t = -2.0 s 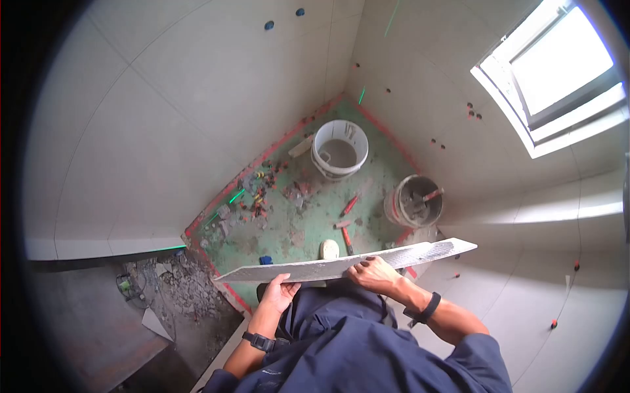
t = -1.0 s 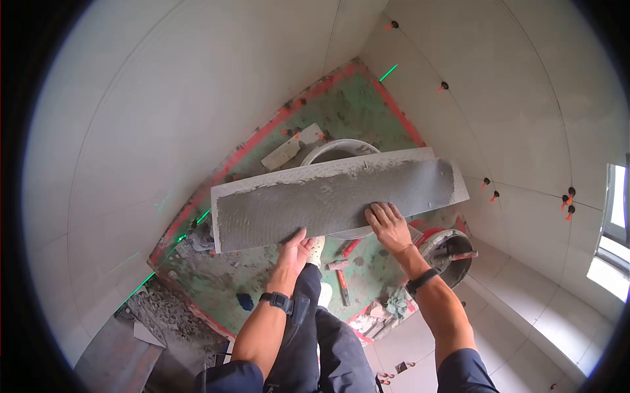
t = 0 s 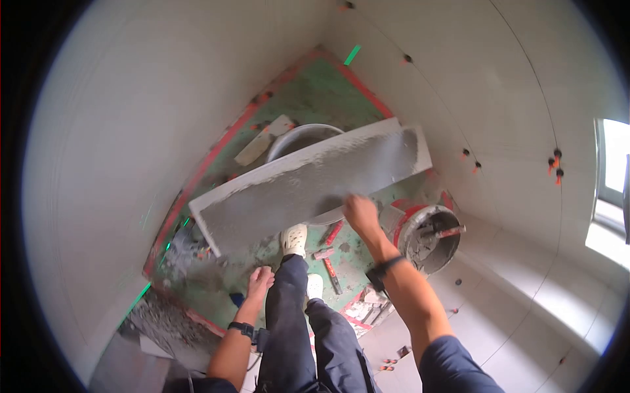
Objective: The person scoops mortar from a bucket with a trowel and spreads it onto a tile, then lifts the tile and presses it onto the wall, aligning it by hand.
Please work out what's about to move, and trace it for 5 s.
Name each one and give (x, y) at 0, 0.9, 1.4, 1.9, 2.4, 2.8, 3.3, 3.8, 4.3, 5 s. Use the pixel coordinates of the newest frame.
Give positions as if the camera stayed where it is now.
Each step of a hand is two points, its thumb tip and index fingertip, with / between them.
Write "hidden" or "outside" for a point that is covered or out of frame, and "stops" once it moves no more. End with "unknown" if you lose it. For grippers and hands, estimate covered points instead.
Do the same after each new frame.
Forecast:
long metal straightedge: hidden hidden (219, 392) (219, 392) (219, 392) (222, 391) outside outside outside outside
left hand: (270, 270)/(271, 270) outside/(243, 390) outside outside outside outside outside outside outside (229, 385)/(230, 376)
right hand: (350, 208)/(351, 205) (319, 367)/(320, 350) (174, 380)/(176, 373) (122, 351)/(121, 345) (142, 379)/(142, 374) (147, 387)/(147, 383) (140, 385)/(140, 382) outside outside outside

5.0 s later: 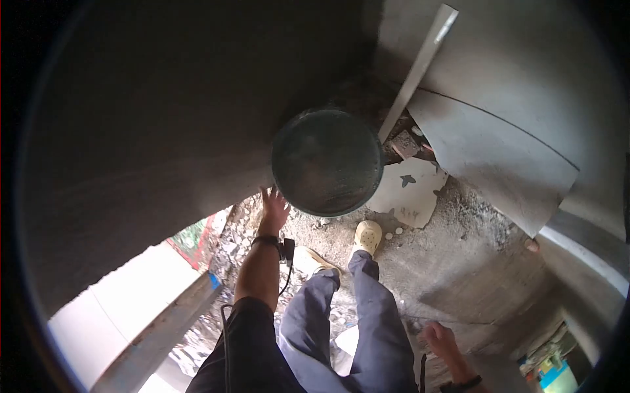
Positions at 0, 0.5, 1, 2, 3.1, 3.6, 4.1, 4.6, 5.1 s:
white bucket of dark water: (327, 163) (329, 166) (323, 188) (161, 257) (206, 94) (220, 91) (220, 91) (220, 91) hidden
left hand: (261, 188)/(276, 185) (282, 218)/(276, 204) (303, 258)/(301, 243) (113, 303)/(114, 301) (121, 87)/(123, 86) (120, 94)/(131, 96) (98, 67)/(106, 71) (76, 111)/(84, 111) (70, 101)/(74, 100)
right hand: (425, 330)/(427, 323) (330, 244)/(325, 228) (311, 258)/(313, 244) (115, 300)/(115, 294) (125, 91)/(129, 91) (92, 141)/(101, 148) (77, 111)/(82, 114) (86, 49)/(92, 46) (93, 55)/(94, 55)

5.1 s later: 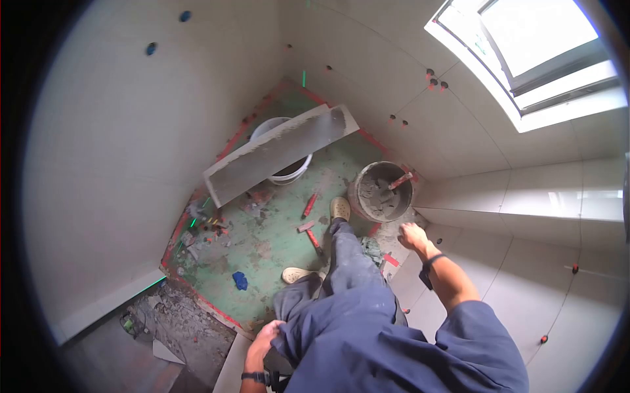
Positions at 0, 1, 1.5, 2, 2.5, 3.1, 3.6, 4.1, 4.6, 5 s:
mortar-covered trowel with red handle: (395, 185) (408, 184) (397, 189) (384, 212) (399, 185) (378, 206) (400, 200) (382, 186) (389, 171) (387, 199)
left hand: (283, 332)/(287, 323) (295, 258)/(295, 257) (291, 252)/(291, 252) (297, 255)/(297, 254) (290, 253)/(290, 252) (298, 252)/(297, 251) (297, 251)/(297, 251) (293, 248)/(293, 248) (300, 256)/(299, 255) (298, 253)/(297, 252)
right hand: (399, 239)/(401, 231) (409, 190)/(411, 191) (400, 189)/(401, 189) (384, 216)/(389, 217) (407, 189)/(407, 190) (379, 209)/(382, 209) (398, 204)/(400, 207) (385, 190)/(387, 190) (391, 178)/(392, 180) (396, 205)/(396, 205)

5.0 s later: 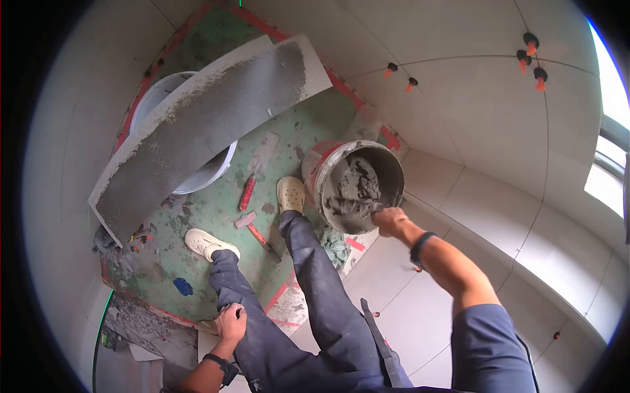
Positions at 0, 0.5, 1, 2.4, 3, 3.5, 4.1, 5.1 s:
mortar-covered trowel with red handle: (368, 208) (375, 195) (356, 214) (366, 189) (340, 193) (376, 213) (142, 222) (365, 212)
left hand: (241, 311)/(240, 309) (239, 309)/(238, 307) (247, 308)/(246, 307) (237, 306)/(236, 305) (240, 301)/(239, 300) (250, 305)/(248, 305) (228, 317)/(226, 315) (229, 303)/(228, 303)
right hand: (382, 224)/(381, 220) (381, 211)/(381, 208) (363, 231)/(364, 228) (379, 196)/(380, 194) (333, 190)/(335, 194) (375, 232)/(378, 226) (172, 237)/(162, 223) (371, 216)/(373, 216)

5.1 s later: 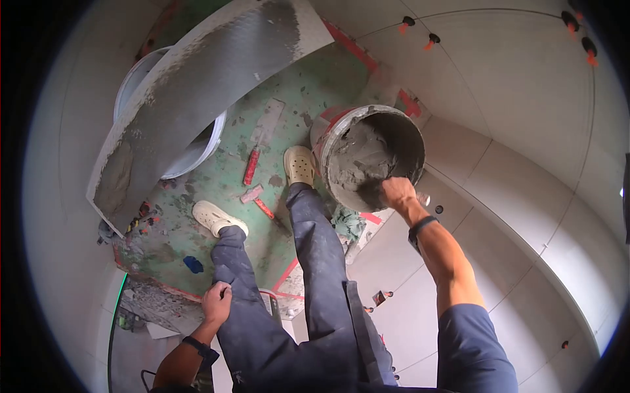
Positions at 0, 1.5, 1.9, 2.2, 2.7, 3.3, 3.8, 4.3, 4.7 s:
mortar-covered trowel with red handle: (380, 188) (241, 43) (428, 177) (376, 153) (378, 173) (282, 196) (369, 172) (360, 170) (387, 174)
left hand: (229, 290)/(228, 289) (240, 294)/(239, 291) (238, 290)/(236, 287) (220, 278)/(218, 276) (224, 268)/(221, 265) (205, 293)/(203, 287) (194, 310)/(194, 307) (237, 272)/(236, 264) (239, 274)/(237, 264)
right hand: (386, 193)/(389, 192) (295, 74)/(289, 60) (440, 202)/(447, 192) (377, 160)/(383, 159) (382, 185)/(385, 179) (319, 255)/(327, 243) (376, 230)/(387, 213) (358, 176)/(364, 174) (401, 197)/(402, 190)

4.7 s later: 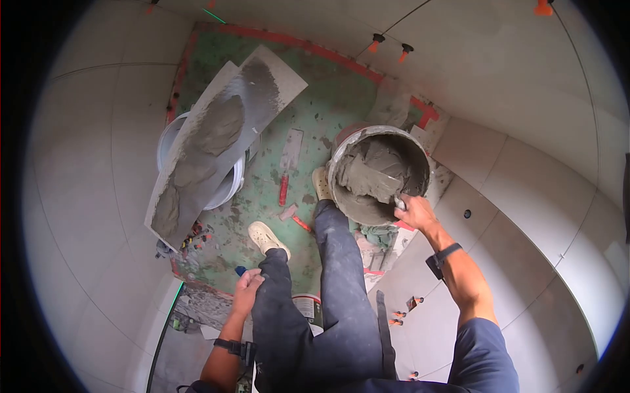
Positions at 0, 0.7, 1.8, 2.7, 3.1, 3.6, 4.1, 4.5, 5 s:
mortar-covered trowel with red handle: (386, 192) (195, 182) (233, 219) (165, 262) (185, 224) (178, 250) (158, 256) (158, 262) (169, 250)
left hand: (260, 278)/(260, 272) (222, 291)/(223, 286) (217, 289)/(219, 284) (159, 259)/(173, 247) unknown
right hand: (398, 212)/(402, 204) (228, 206)/(225, 196) (244, 242)/(254, 245) (170, 269)/(178, 273) (193, 243)/(202, 240) (182, 263)/(189, 252) (157, 263)/(168, 263) (162, 266)/(169, 271) (173, 260)/(175, 250)

